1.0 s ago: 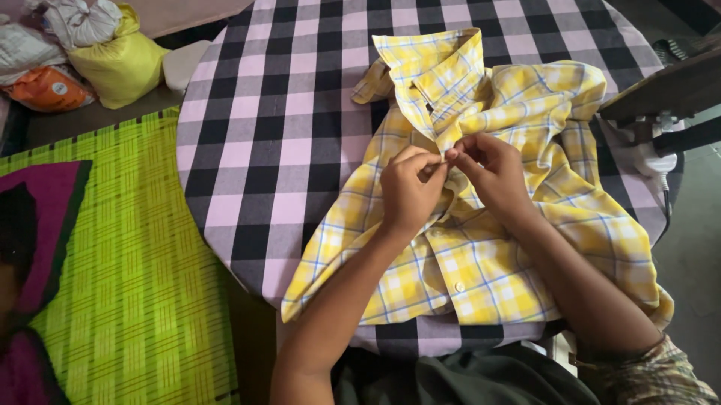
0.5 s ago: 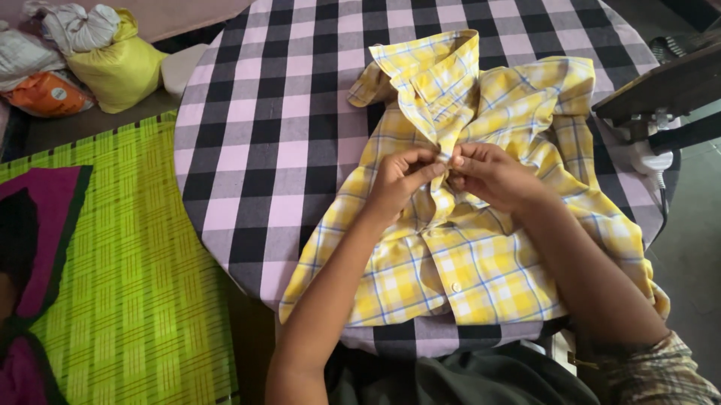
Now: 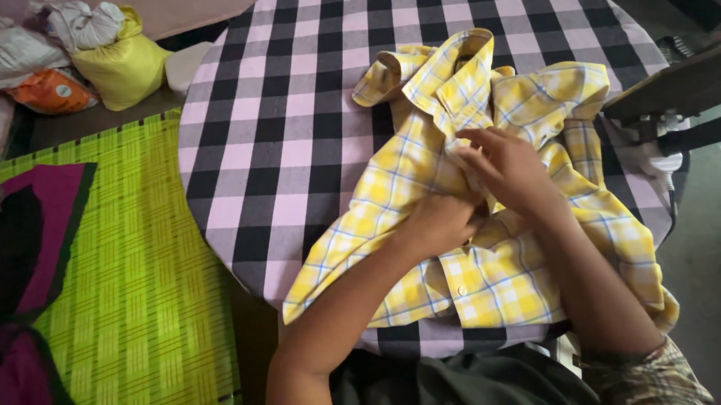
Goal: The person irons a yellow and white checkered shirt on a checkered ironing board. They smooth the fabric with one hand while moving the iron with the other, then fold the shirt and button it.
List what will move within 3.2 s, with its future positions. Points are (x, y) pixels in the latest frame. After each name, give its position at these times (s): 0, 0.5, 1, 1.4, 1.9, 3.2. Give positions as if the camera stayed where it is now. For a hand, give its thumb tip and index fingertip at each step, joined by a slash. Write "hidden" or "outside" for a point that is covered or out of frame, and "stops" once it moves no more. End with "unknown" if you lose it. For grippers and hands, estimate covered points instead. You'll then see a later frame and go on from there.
left hand: (482, 220)/(476, 209) (386, 144)/(372, 145) (433, 164)/(420, 156) (438, 157)/(427, 145) (433, 156)/(423, 148) (429, 154)/(435, 149)
right hand: (464, 160)/(464, 138) (484, 131)/(481, 144) (451, 179)/(452, 166) (462, 163)/(470, 156) (449, 180)/(457, 164) (451, 165)/(452, 150)

